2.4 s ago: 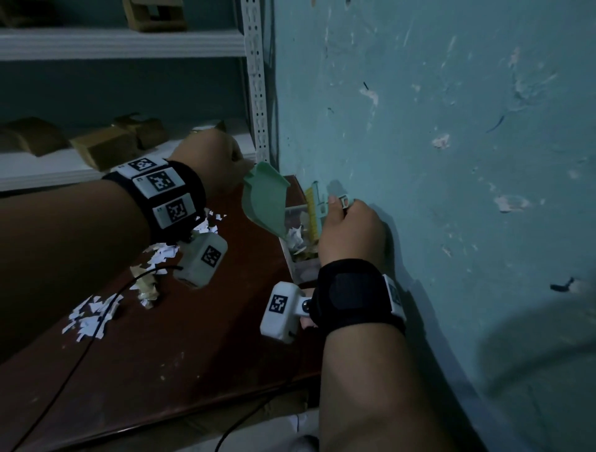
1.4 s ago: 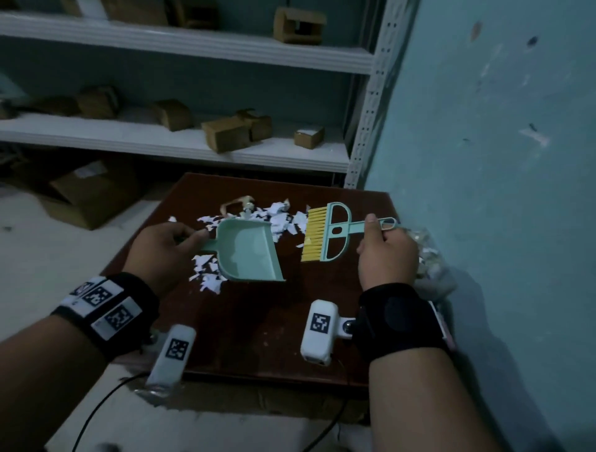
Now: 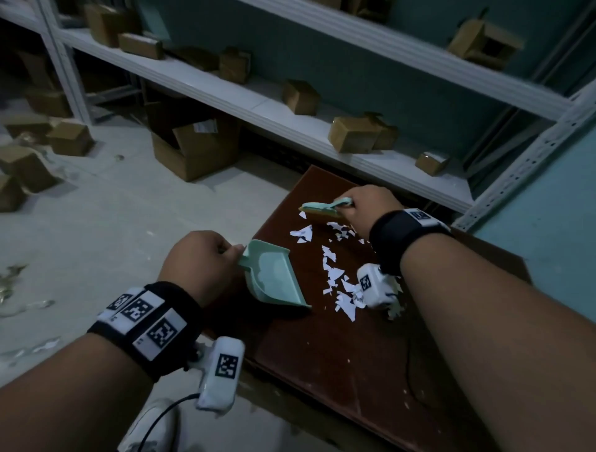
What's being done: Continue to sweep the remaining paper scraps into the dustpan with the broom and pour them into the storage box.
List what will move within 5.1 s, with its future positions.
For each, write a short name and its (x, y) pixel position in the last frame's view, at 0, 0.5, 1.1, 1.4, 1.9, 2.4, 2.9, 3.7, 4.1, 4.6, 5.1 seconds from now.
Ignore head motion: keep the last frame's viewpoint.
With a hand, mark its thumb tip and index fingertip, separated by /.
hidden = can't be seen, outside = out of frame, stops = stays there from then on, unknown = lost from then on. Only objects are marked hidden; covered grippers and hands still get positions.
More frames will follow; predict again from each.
mint green dustpan: (271, 274) (275, 279) (282, 278) (284, 279) (287, 284) (297, 293) (303, 287) (310, 285) (293, 294) (315, 304) (360, 307)
small hand broom with yellow bristles: (322, 209) (323, 242) (366, 205) (351, 228) (373, 261) (421, 296) (370, 293) (375, 289) (418, 334) (387, 323) (404, 312)
pile of white paper scraps: (341, 280) (342, 283) (344, 294) (344, 294) (350, 304) (356, 303) (342, 310) (318, 289) (299, 297) (322, 307) (357, 310)
curled strip of brown tape: (367, 221) (367, 221) (367, 221) (349, 232) (367, 280) (369, 279) (340, 272) (342, 282) (347, 284) (365, 288) (372, 292)
left hand: (240, 243)/(231, 265) (247, 246)/(235, 268) (256, 245)/(244, 264) (255, 247)/(244, 267) (259, 250)/(247, 273) (276, 259)/(262, 278) (281, 253)/(269, 270) (282, 254)/(275, 272) (271, 257)/(261, 276) (291, 271)/(279, 287) (334, 275)/(327, 294)
right hand: (338, 205)/(334, 207) (348, 239)/(340, 237) (381, 204)/(380, 209) (366, 232)/(363, 231) (396, 267)/(390, 272) (431, 270)/(442, 288) (375, 268)/(385, 291) (407, 278)/(399, 300) (438, 306)/(440, 328) (417, 299)/(408, 317) (433, 295)/(421, 311)

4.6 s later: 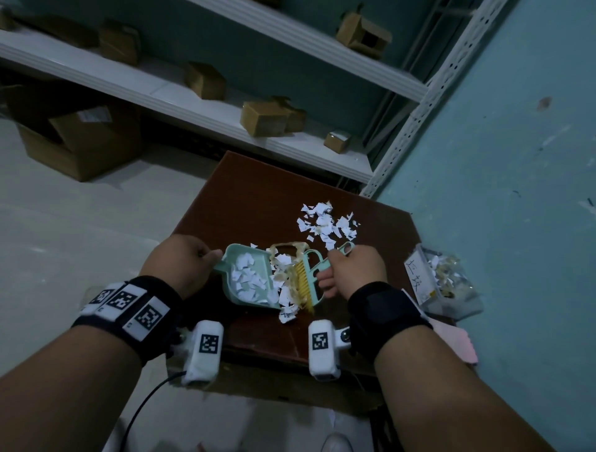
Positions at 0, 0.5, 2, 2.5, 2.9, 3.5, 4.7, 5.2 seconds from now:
mint green dustpan: (248, 275) (287, 270) (441, 255) (448, 249) (439, 240) (417, 238) (324, 236) (325, 235)
small hand broom with yellow bristles: (310, 277) (320, 264) (517, 258) (481, 268) (507, 254) (495, 242) (405, 207) (413, 222)
pile of white paper scraps: (255, 279) (279, 276) (406, 264) (402, 277) (327, 228) stops
curled strip of brown tape: (289, 252) (294, 255) (450, 245) hidden hidden hidden (403, 244) (403, 244)
left hand: (221, 250)/(211, 267) (261, 247)/(257, 264) (442, 224)/(429, 231) (451, 218)/(440, 225) (441, 209)/(427, 218) (399, 210)/(389, 226) (290, 216)/(291, 234) (293, 212)/(292, 230)
right hand: (330, 252)/(325, 268) (340, 246)/(333, 260) (540, 260)/(535, 275) (494, 270)/(492, 283) (536, 258)/(516, 258) (524, 260)/(521, 261) (440, 210)/(430, 213) (427, 207)/(426, 209)

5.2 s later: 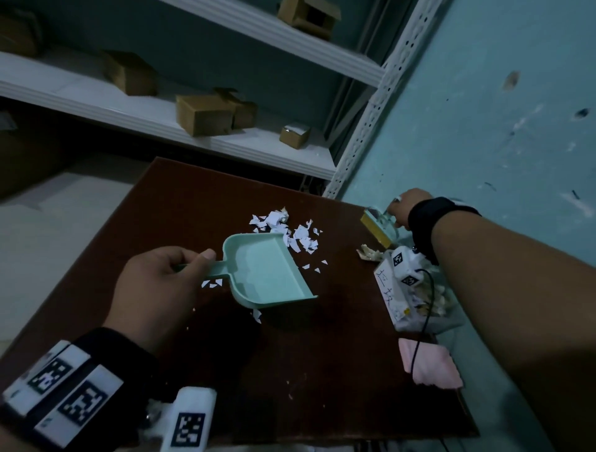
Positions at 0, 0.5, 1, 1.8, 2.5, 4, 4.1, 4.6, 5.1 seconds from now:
mint green dustpan: (263, 269) (249, 263) (225, 260) (221, 252) (163, 225) (103, 252) (110, 262) (139, 353) (199, 346)
small hand broom with yellow bristles: (379, 226) (325, 239) (343, 221) (318, 212) (265, 255) (204, 345) (230, 307) (307, 318) (243, 339)
pile of white paper scraps: (289, 230) (289, 230) (289, 230) (289, 230) (262, 292) (248, 314) (252, 323) (254, 318) (221, 341)
curled strip of brown tape: (370, 253) (313, 281) (320, 303) (320, 303) (320, 303) hidden hidden hidden hidden
left hand: (213, 244)/(215, 268) (197, 238)/(199, 266) (172, 235)/(177, 262) (165, 227)/(171, 253) (101, 207)/(113, 237) (15, 232)/(35, 269) (28, 239)/(44, 274) (111, 297)/(89, 325) (166, 309)/(145, 334)
right hand: (394, 209)/(393, 210) (342, 204)/(346, 219) (351, 206)/(359, 217) (325, 201)/(336, 212) (286, 247)/(285, 255) (238, 342)/(220, 334) (259, 309)/(249, 308) (301, 266)/(319, 286) (239, 280)/(257, 303)

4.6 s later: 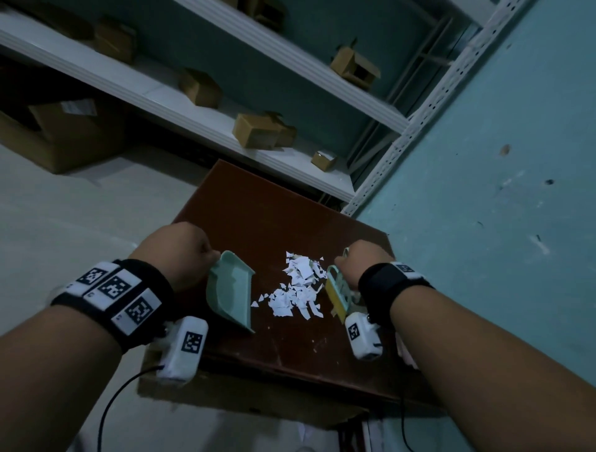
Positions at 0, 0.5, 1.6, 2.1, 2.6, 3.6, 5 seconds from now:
mint green dustpan: (231, 289) (264, 296) (263, 272) (270, 268) (286, 253) (413, 270) (421, 255)
small hand broom with yellow bristles: (337, 293) (295, 295) (301, 261) (325, 255) (372, 259) (480, 284) (482, 284)
pile of white paper scraps: (298, 287) (273, 299) (271, 275) (269, 270) (284, 255) (404, 273) (415, 287)
curled strip of brown tape: hidden hidden hidden (303, 284) (321, 275) (305, 317) (305, 317)
left hand: (219, 249)/(205, 263) (244, 266)/(231, 280) (235, 250)/(225, 266) (243, 250)/(237, 266) (256, 237)/(252, 256) (406, 242)/(395, 251) (428, 226)/(410, 231)
right hand: (337, 256)/(349, 270) (297, 256)/(310, 271) (297, 241)/(307, 250) (347, 245)/(343, 262) (403, 269)/(393, 284) (507, 294)/(488, 303) (501, 292)/(490, 304)

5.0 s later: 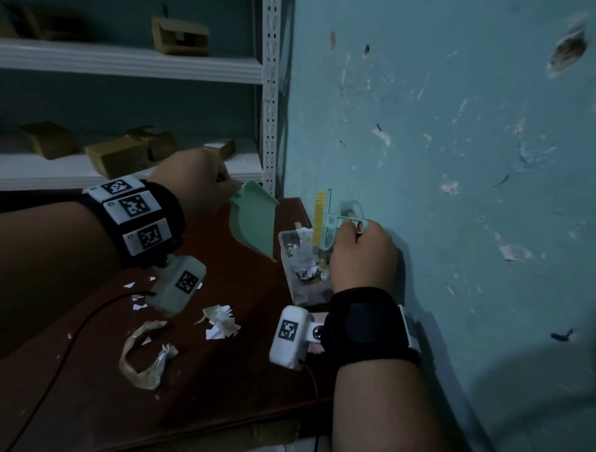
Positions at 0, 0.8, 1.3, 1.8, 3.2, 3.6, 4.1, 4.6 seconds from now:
mint green dustpan: (253, 218) (153, 267) (92, 291) (95, 279) (58, 280) (41, 283) (18, 289) outside
small hand broom with yellow bristles: (330, 220) (248, 224) (151, 256) (213, 206) (235, 225) (236, 244) (189, 252) (147, 265)
left hand: (240, 180)/(222, 195) (90, 262)/(98, 285) (29, 291)/(41, 318) (38, 274)/(51, 297) outside/(9, 300) outside outside outside
right hand: (356, 220)/(349, 242) (283, 229)/(272, 238) (201, 253)/(195, 266) (251, 198)/(241, 212) (233, 200)/(247, 206) (232, 219)/(246, 226) (191, 243)/(206, 248) (155, 253)/(173, 260)

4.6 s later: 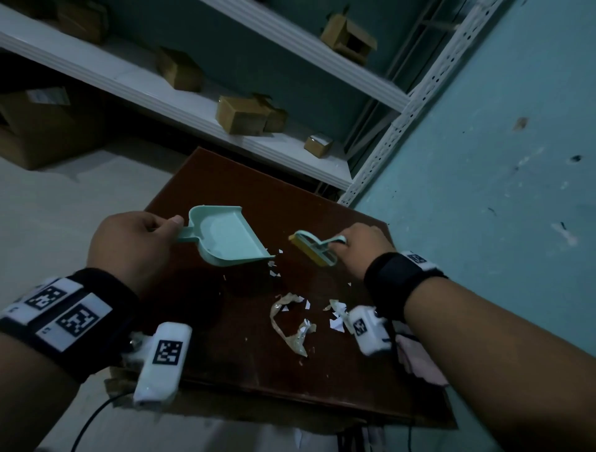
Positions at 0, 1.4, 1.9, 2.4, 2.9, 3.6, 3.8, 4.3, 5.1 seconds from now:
mint green dustpan: (224, 235) (193, 224) (187, 226) (236, 287) (265, 302) (274, 296) (265, 298) (268, 294) (373, 265)
small hand broom with yellow bristles: (314, 247) (275, 278) (269, 300) (392, 300) (360, 314) (376, 276) (370, 277) (308, 281) (493, 278)
curled strip of brown tape: (291, 325) (291, 325) (291, 325) (291, 325) (291, 325) (274, 305) (270, 305) (271, 302) (378, 282)
left hand: (182, 209)/(184, 234) (140, 200)/(145, 230) (133, 202)/(132, 236) (207, 249)/(196, 265) (246, 267)/(236, 281) (247, 263)/(242, 278) (241, 265)/(233, 280) (244, 264)/(237, 279) (347, 234)/(339, 253)
right hand: (330, 242)/(335, 251) (306, 275)/(297, 284) (301, 271)/(296, 294) (427, 274)/(423, 297) (370, 279)/(376, 298) (395, 263)/(393, 283) (382, 271)/(385, 284) (312, 264)/(319, 286) (535, 277)/(517, 302)

